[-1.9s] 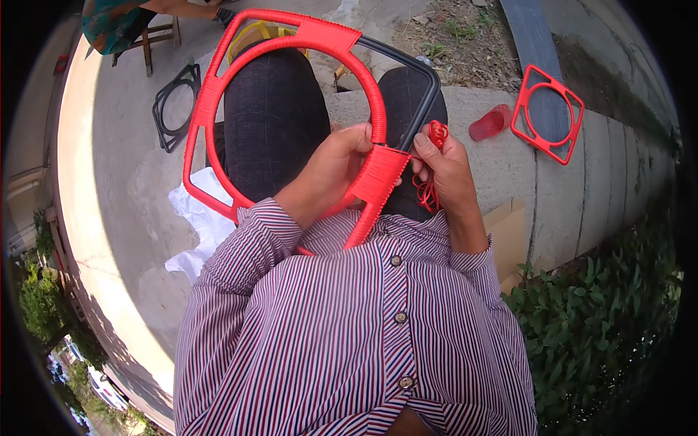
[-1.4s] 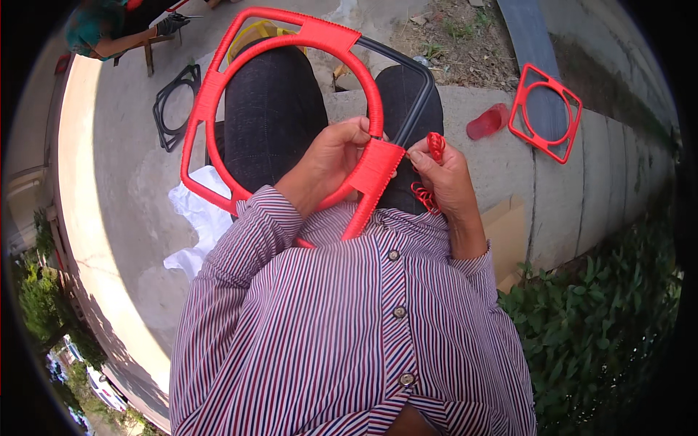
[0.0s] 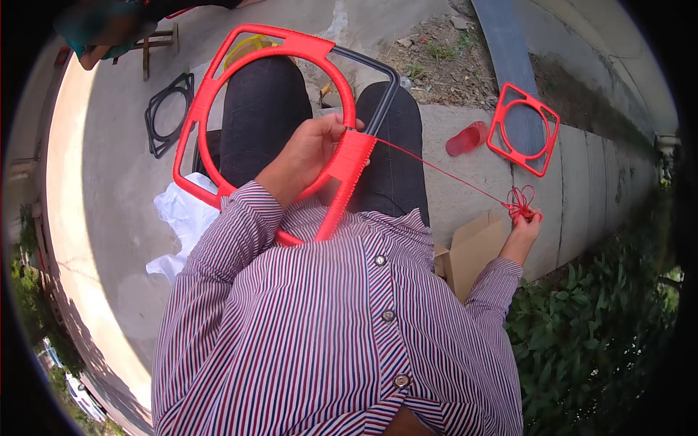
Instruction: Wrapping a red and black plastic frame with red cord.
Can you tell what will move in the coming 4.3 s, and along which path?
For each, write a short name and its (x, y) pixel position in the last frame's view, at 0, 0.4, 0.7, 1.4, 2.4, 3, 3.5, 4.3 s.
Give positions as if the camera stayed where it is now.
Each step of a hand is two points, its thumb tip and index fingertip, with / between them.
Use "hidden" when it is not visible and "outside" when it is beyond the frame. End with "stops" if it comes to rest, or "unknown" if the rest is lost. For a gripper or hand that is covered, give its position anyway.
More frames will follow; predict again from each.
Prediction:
red and black partly wrapped plastic frame: (351, 156) (355, 161) (354, 164) (353, 163) (356, 172) (354, 165) stops
bundle of red cord: (522, 209) (380, 180) (383, 156) (469, 191) (427, 177) (381, 125) (362, 100) (485, 201)
left hand: (344, 127)/(359, 124) (339, 136)/(353, 128) (348, 150)/(358, 145) (326, 116)/(332, 113) (348, 140)/(363, 138) (339, 130)/(339, 111) (344, 139)/(347, 130) (343, 133)/(354, 125)
right hand: (536, 206)/(535, 200) (383, 188)/(373, 162) (371, 160)/(371, 130) (490, 180)/(483, 183) (419, 179)/(418, 188) (384, 123)/(388, 109) (376, 154)/(383, 154) (534, 200)/(523, 191)

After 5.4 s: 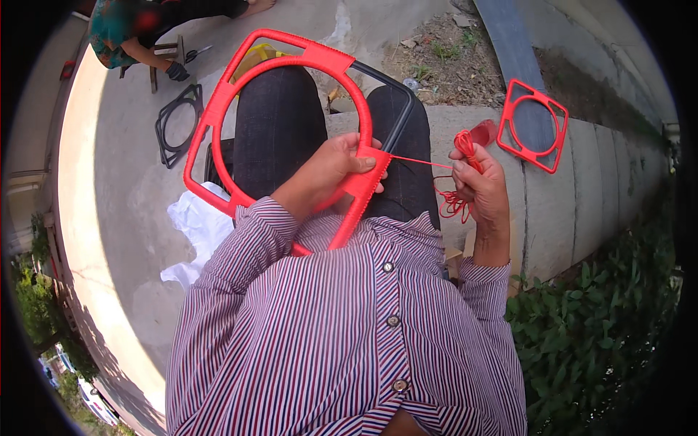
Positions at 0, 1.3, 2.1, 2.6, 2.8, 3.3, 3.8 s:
red and black partly wrapped plastic frame: (365, 174) (223, 221) (326, 147) (353, 169) (357, 166) (338, 153) (345, 159)
bundle of red cord: (465, 169) (427, 207) (376, 179) (385, 107) (393, 98) (472, 173) (472, 177)
left hand: (374, 158)/(379, 145) (122, 190)/(278, 117) (333, 112)/(334, 116) (368, 135)/(370, 140) (373, 137)/(372, 141) (351, 120)/(354, 124) (358, 132)/(361, 135)
right hand: (456, 162)/(455, 153) (436, 215)/(409, 201) (376, 192)/(361, 164) (376, 123)/(388, 73) (380, 105)/(379, 93) (498, 152)/(485, 141) (494, 154)/(486, 155)

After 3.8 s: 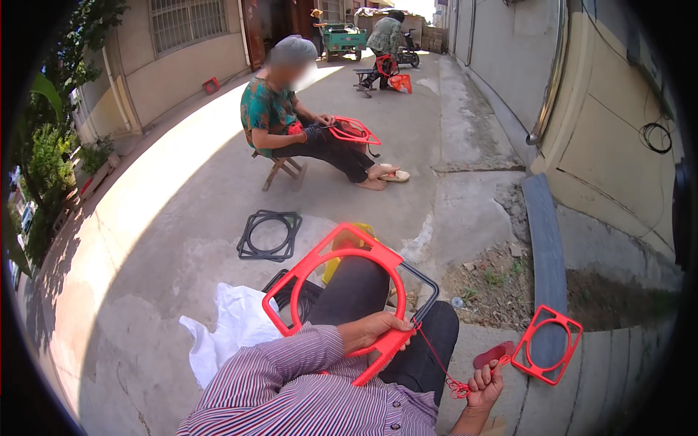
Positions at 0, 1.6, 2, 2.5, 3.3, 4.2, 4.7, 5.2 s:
red and black partly wrapped plastic frame: (393, 340) (395, 346) (396, 348) (397, 346) (395, 350) (395, 344) (402, 303) (417, 285)
bundle of red cord: (478, 379) (460, 363) (443, 309) (442, 309) (512, 385) (539, 415) (408, 365) (419, 370)
left hand: (411, 325)/(411, 328) (410, 327)/(411, 330) (404, 318)/(407, 304) (407, 315)/(421, 323) (417, 333)/(415, 337) (416, 328)/(415, 329) (426, 297)/(425, 299) (442, 280)/(441, 282)
right hand: (501, 363)/(494, 364) (456, 354)/(454, 357) (449, 317)/(449, 311) (444, 335)/(451, 330) (530, 388)/(527, 371) (560, 399)/(556, 390) (407, 368)/(412, 359) (417, 372)/(420, 366)

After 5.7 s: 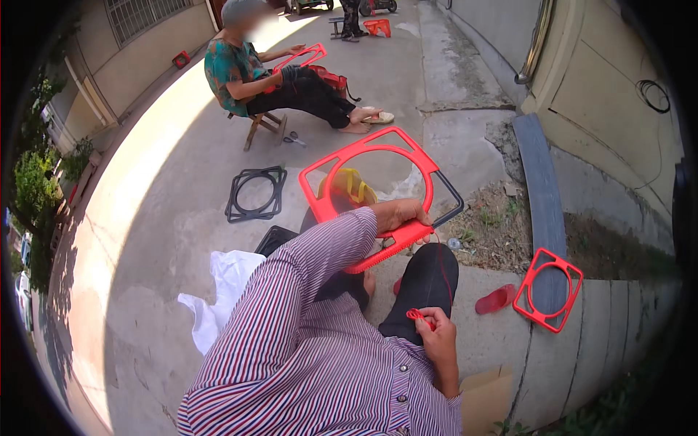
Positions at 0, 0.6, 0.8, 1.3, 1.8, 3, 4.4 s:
red and black partly wrapped plastic frame: (407, 234) (390, 292) (404, 291) (400, 296) (403, 299) (399, 300) (395, 292)
bundle of red cord: (420, 318) (423, 271) (431, 254) (453, 289) (482, 342) (437, 272) (499, 353)
left hand: (428, 226)/(429, 230) (415, 271)/(415, 275) (423, 270)/(424, 275) (419, 276)/(418, 278) (423, 279)/(421, 280) (409, 265)/(417, 257) (413, 271)/(412, 273)
right hand: (417, 321)/(419, 315) (427, 270)/(440, 245) (435, 266)/(454, 236) (468, 298)/(465, 292) (506, 319)/(496, 318) (443, 267)/(448, 258) (522, 351)/(525, 336)

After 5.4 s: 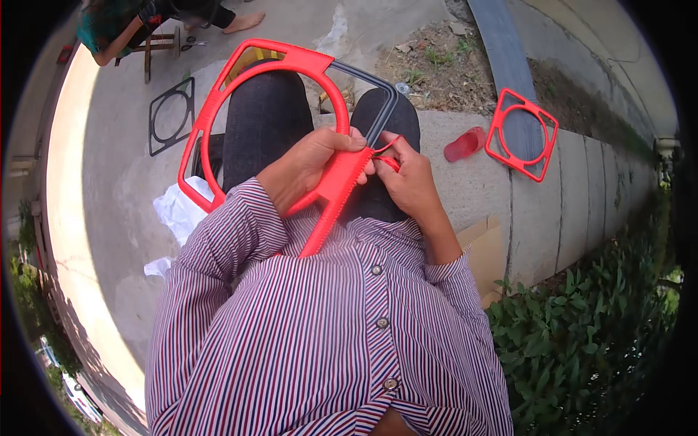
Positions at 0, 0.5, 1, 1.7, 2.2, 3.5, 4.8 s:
bundle of red cord: (387, 163) (402, 114) (493, 231) (429, 175) (367, 135) (534, 236) (477, 238)
left hand: (363, 141)/(360, 143) (366, 143)/(363, 146) (359, 136)/(357, 138) (362, 150)/(364, 149) (350, 134)/(356, 114) (361, 135)/(359, 137) (359, 134)/(359, 138)
right hand: (381, 162)/(385, 133) (408, 129)/(408, 116) (514, 212)/(510, 212) (420, 164)/(419, 170) (377, 132)/(376, 120) (553, 233)/(551, 213) (498, 235)/(489, 232)

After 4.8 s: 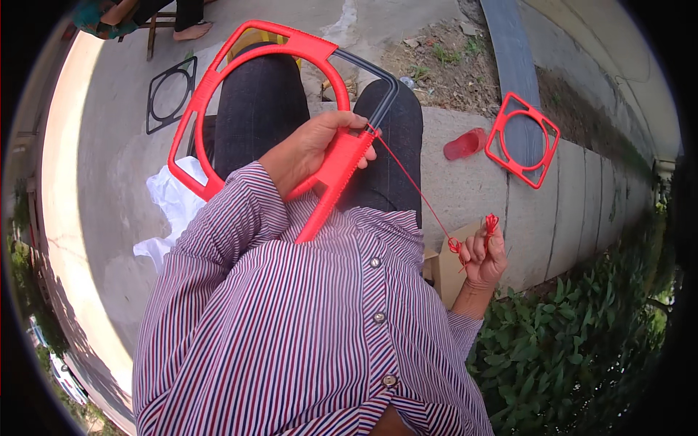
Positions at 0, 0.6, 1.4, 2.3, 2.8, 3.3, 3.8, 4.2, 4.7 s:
red and black partly wrapped plastic frame: (345, 157) (348, 166) (344, 164) (340, 166) (346, 175) (341, 167) (347, 168) (342, 166) (345, 172)
bundle of red cord: (473, 239) (412, 110) (432, 168) (383, 196) (395, 109) (461, 207) (437, 182) (415, 179) (376, 115)
left hand: (363, 124)/(363, 128) (350, 116)/(350, 103) (365, 128)/(372, 130) (365, 134)/(361, 135) (372, 144)/(371, 149) (366, 134)/(364, 137) (372, 134)/(374, 141) (367, 131)/(366, 135) (348, 118)/(348, 96)
right hand: (494, 238)/(485, 234) (414, 113)/(416, 108) (434, 176)/(436, 170) (402, 195)/(399, 188) (390, 130)/(399, 87) (493, 201)/(482, 198) (453, 167)/(444, 166) (409, 182)/(409, 195) (388, 116)/(390, 107)

